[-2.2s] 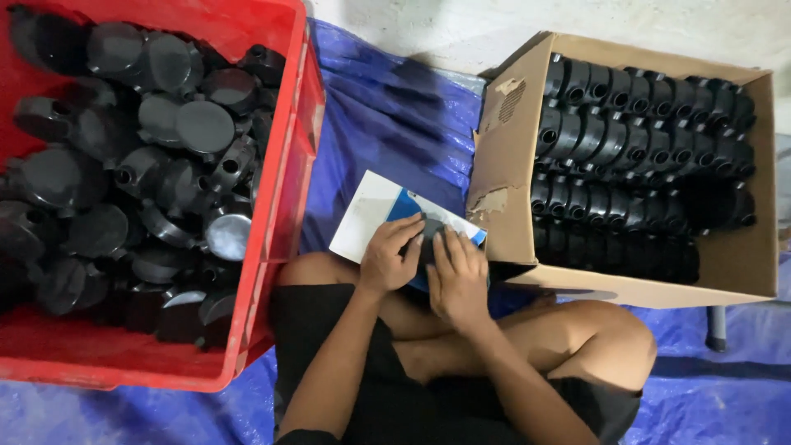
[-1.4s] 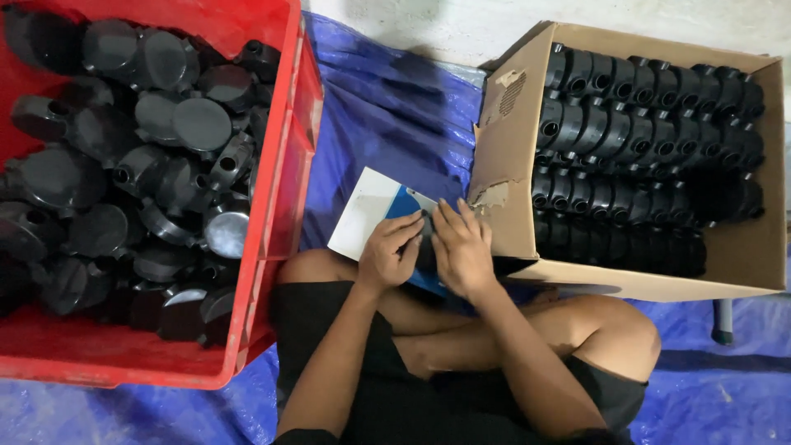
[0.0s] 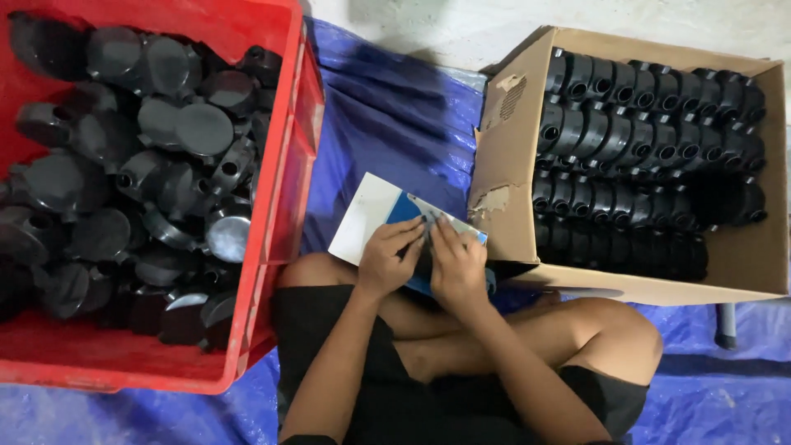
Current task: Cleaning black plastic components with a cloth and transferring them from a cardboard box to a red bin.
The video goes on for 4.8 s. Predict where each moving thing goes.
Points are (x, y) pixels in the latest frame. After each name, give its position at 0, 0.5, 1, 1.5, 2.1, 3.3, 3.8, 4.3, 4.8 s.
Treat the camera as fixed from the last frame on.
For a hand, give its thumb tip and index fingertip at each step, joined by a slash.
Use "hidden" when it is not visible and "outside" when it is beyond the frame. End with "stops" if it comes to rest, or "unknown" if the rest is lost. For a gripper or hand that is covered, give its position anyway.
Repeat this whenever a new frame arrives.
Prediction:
dark blue-green cloth: (486, 279) (486, 282) (487, 277) (431, 231) (438, 228) (484, 281) stops
left hand: (425, 236)/(426, 225) (427, 239)/(427, 228) (427, 237)/(426, 226) (425, 240)/(424, 229) (425, 239)/(430, 223) (422, 241)/(429, 227) (426, 268)/(426, 227) stops
right hand: (436, 250)/(432, 226) (435, 246)/(435, 221) (434, 239)/(428, 218) (435, 238)/(435, 224) (431, 236)/(434, 221) (435, 246)/(438, 222) (438, 233)/(435, 217) (442, 242)/(440, 225) (429, 250)/(431, 235)

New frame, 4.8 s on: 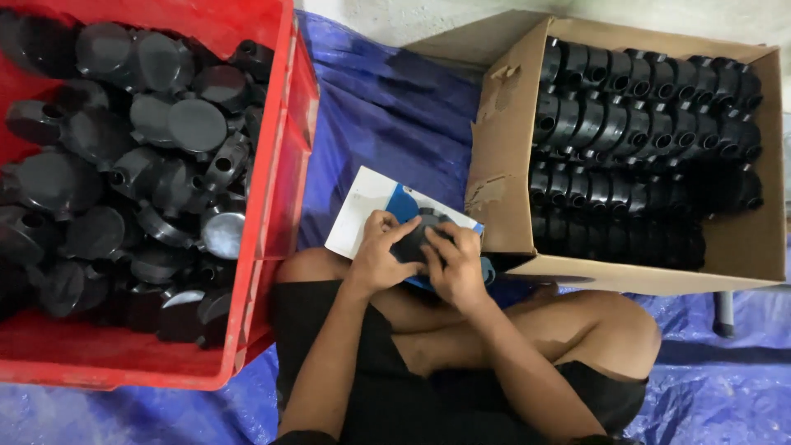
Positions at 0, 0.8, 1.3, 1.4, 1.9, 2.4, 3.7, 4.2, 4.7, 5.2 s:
dark blue-green cloth: (483, 269) (453, 295) (482, 273) (481, 266) (483, 268) (483, 267) (485, 269) (485, 269) (444, 229) (490, 272)
left hand: (425, 266)/(419, 217) (414, 242)/(421, 222) (411, 238)/(423, 222) (411, 239)/(423, 223) (413, 238)/(423, 223) stops
right hand: (426, 245)/(427, 230) (434, 235)/(435, 214) (430, 235)/(433, 217) (426, 256)/(426, 236) (426, 257)/(423, 238) (421, 268)/(416, 251) (420, 265)/(415, 251) (423, 271)/(417, 257) (433, 251)/(431, 227) (436, 244)/(435, 222)

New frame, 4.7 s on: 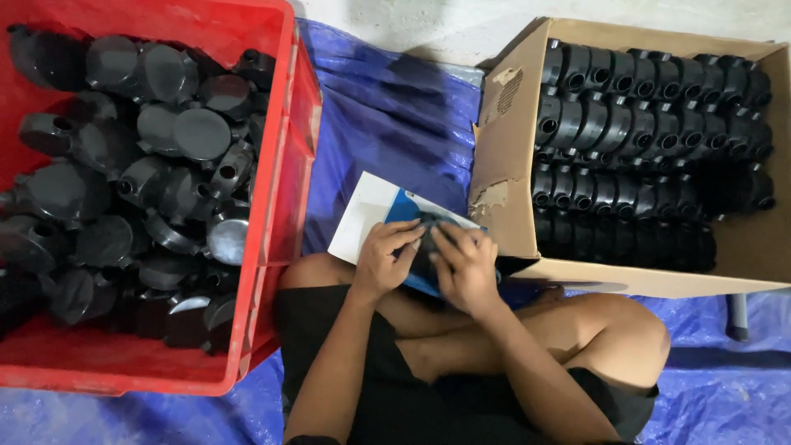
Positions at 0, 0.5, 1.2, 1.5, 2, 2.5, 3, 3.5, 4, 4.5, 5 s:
dark blue-green cloth: (445, 231) (491, 274) (493, 272) (491, 273) (492, 271) (492, 269) (461, 298) (492, 274) (493, 277) (461, 284) (457, 296)
right hand: (434, 254)/(431, 229) (437, 246)/(436, 224) (440, 240)/(439, 219) (433, 246)/(432, 227) (436, 243)/(433, 227) (430, 260)/(426, 245) (446, 236)/(445, 220) (436, 238)/(435, 223) (441, 243)/(440, 229) (441, 243)/(440, 226) (453, 234)/(451, 222)

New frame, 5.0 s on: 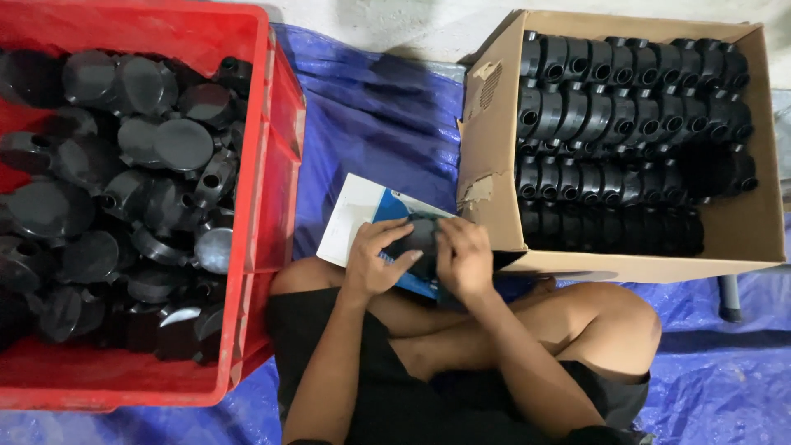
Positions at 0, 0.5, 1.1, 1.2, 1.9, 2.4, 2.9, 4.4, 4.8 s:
dark blue-green cloth: (449, 295) (447, 285) (437, 226) (430, 225) (429, 226) (443, 234) (431, 223) (441, 238) (449, 235)
right hand: (441, 233)/(439, 221) (442, 234)/(441, 218) (432, 244)/(426, 227) (424, 246)/(418, 230) (416, 257)/(413, 233) (448, 239)/(443, 216) (430, 248)/(425, 224) (439, 243)/(438, 221) (453, 228)/(446, 212)

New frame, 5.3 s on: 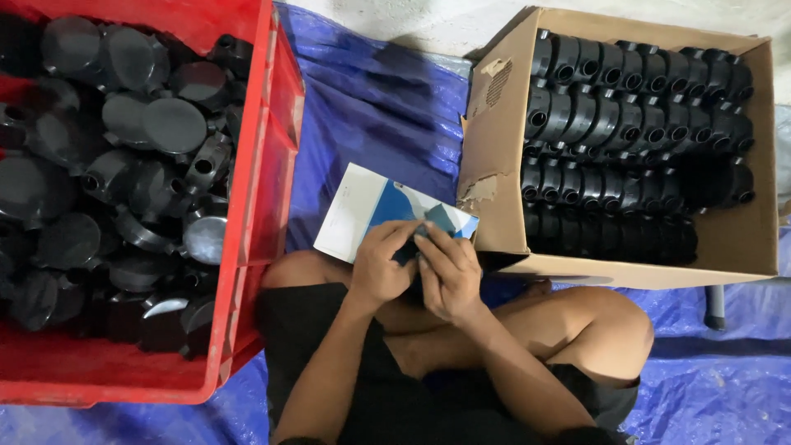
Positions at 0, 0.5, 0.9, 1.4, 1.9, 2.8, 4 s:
black round plastic component: (412, 246) (419, 243) (427, 244) (439, 241) (428, 244) (427, 245) (422, 241)
dark blue-green cloth: (426, 232) (444, 245) (451, 246) (459, 255) (445, 269) (445, 262) (443, 248)
left hand: (425, 249)/(427, 219) (425, 264)/(418, 224) (433, 263)/(422, 226) (434, 278)/(424, 229) (417, 251)/(428, 221) (417, 256)/(419, 225) (425, 257)/(417, 226)
right hand: (423, 256)/(416, 238) (446, 234)/(438, 215) (447, 239)/(448, 223) (427, 252)/(449, 220) (447, 261)/(442, 229) (431, 257)/(443, 230) (450, 228)/(446, 223)

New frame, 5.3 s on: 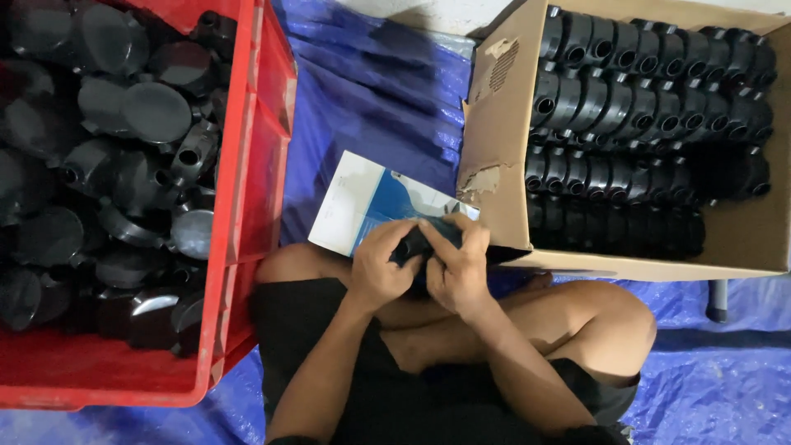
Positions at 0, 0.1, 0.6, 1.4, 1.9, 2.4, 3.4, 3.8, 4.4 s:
black round plastic component: (420, 241) (421, 241) (421, 234) (423, 232) (434, 226) (430, 238) (433, 222) (434, 218) (427, 226)
dark blue-green cloth: (445, 231) (446, 232) (451, 229) (460, 235) (461, 246) (462, 247) (456, 246) (447, 223) (448, 220)
left hand: (424, 252)/(418, 222) (424, 250)/(418, 220) (421, 242)/(413, 218) (428, 237)/(408, 214) (444, 259)/(420, 228) (432, 243)/(437, 212) (436, 244)/(424, 210) (435, 240)/(427, 208) (428, 236)/(420, 212)
right hand: (437, 247)/(420, 220) (446, 248)/(428, 227) (457, 236)/(445, 233) (453, 235)/(465, 213) (452, 236)/(450, 226) (453, 236)/(454, 225) (450, 234)/(451, 223) (443, 234)/(435, 222) (450, 238)/(438, 221)

